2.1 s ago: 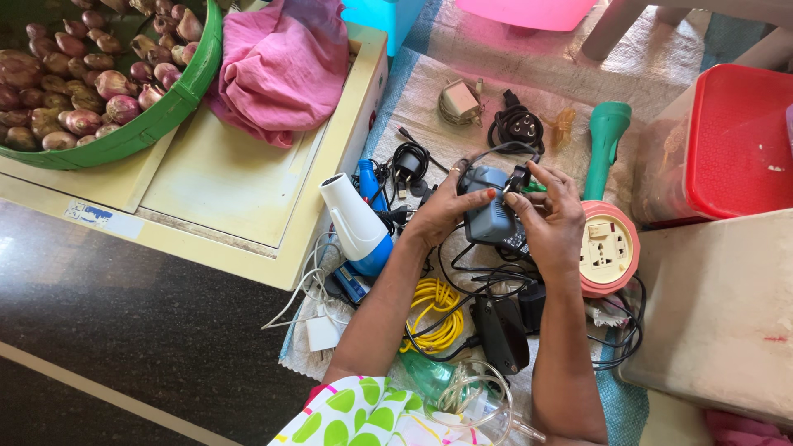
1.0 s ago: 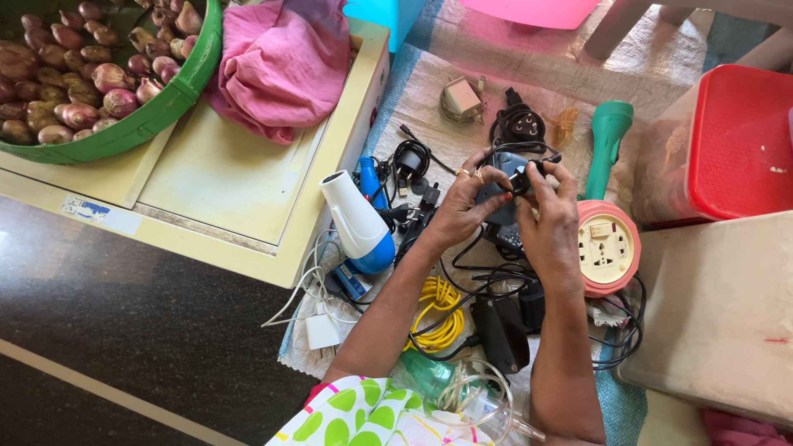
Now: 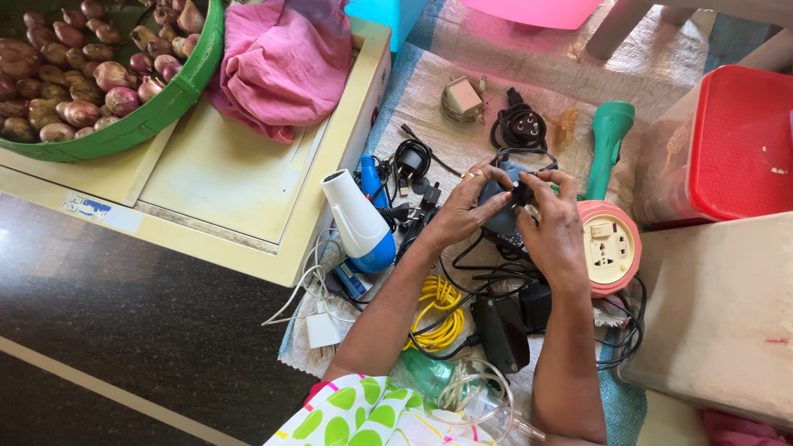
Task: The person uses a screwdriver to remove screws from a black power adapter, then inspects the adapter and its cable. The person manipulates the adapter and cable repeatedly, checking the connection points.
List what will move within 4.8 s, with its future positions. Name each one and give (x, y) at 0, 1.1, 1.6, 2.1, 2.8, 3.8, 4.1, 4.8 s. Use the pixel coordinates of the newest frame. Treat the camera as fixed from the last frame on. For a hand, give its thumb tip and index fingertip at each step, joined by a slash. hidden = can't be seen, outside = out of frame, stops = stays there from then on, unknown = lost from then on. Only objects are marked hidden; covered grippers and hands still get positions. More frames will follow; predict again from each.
blue-grey power adapter with black cord and plug: (506, 198) (499, 198) (502, 193) (502, 191) (506, 186) (497, 173) (501, 177) (493, 178)
left hand: (507, 201)/(506, 185) (501, 201)/(510, 171) (493, 200)/(501, 157) (490, 203)/(499, 158) (498, 203)/(497, 149) (492, 197)/(468, 137) (484, 192)/(471, 143) (492, 197)/(470, 141)
right hand: (522, 212)/(526, 173) (529, 201)/(528, 184) (515, 212)/(502, 177) (519, 223)/(490, 191) (503, 196)/(539, 193) (497, 229)/(528, 179) (500, 225)/(523, 175) (503, 230)/(522, 193)

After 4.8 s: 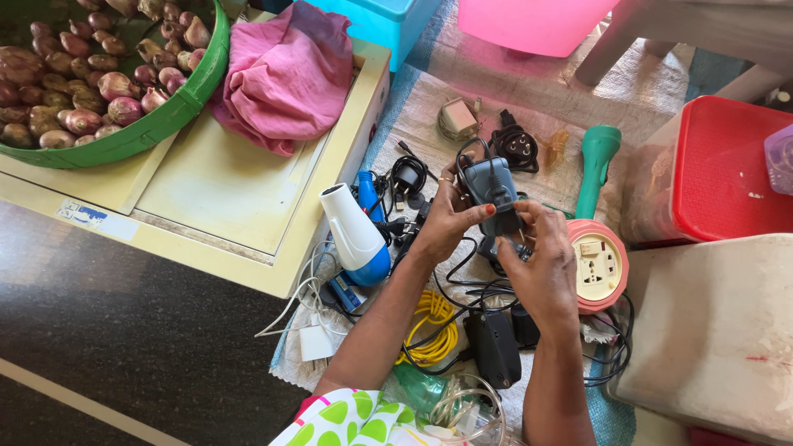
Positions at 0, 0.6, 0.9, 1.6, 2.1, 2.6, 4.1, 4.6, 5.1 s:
blue-grey power adapter with black cord and plug: (492, 192) (502, 198) (494, 190) (481, 181) (485, 190) (461, 173) (507, 202) (508, 203) (501, 209)
left hand: (490, 210)/(469, 157) (492, 208)/(481, 162) (485, 198)/(470, 157) (464, 186)/(450, 152) (461, 190)/(449, 144) (441, 176)/(415, 142) (480, 212)/(490, 188) (481, 220)/(492, 186) (487, 215)/(489, 191)
right hand: (501, 241)/(519, 207) (517, 249)/(536, 220) (507, 242)/(525, 218) (527, 241)/(517, 221) (572, 252)/(559, 236) (512, 261)/(505, 244) (531, 220)/(542, 182) (540, 213)/(544, 186) (520, 236)/(544, 184)

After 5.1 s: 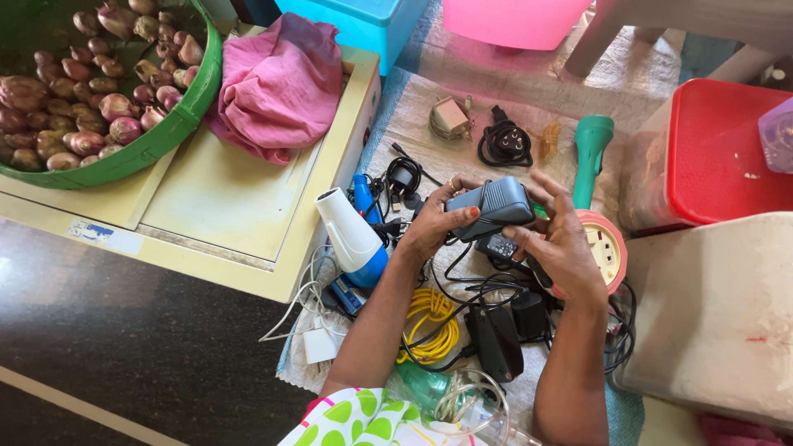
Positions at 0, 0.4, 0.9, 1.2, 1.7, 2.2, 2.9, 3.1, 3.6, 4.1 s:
blue-grey power adapter with black cord and plug: (491, 207) (523, 212) (565, 218) (549, 214) (547, 214) (549, 212) (523, 178) (521, 184) (525, 199) (498, 203)
left hand: (477, 213)/(479, 190) (523, 241)/(510, 195) (422, 340)/(368, 298) (377, 323)/(332, 291) (348, 319)/(314, 291) (425, 256)/(415, 219) (509, 189)/(496, 144) (502, 199)/(494, 158) (507, 214)/(503, 167) (490, 190)/(486, 157)
right hand: (510, 232)/(531, 180) (527, 246)/(550, 184) (565, 247)/(597, 190) (552, 244)/(581, 188) (550, 242)/(578, 188) (551, 241)/(586, 186) (539, 202)/(560, 168) (539, 213)/(563, 174) (557, 211)/(566, 204) (536, 206)/(536, 203)

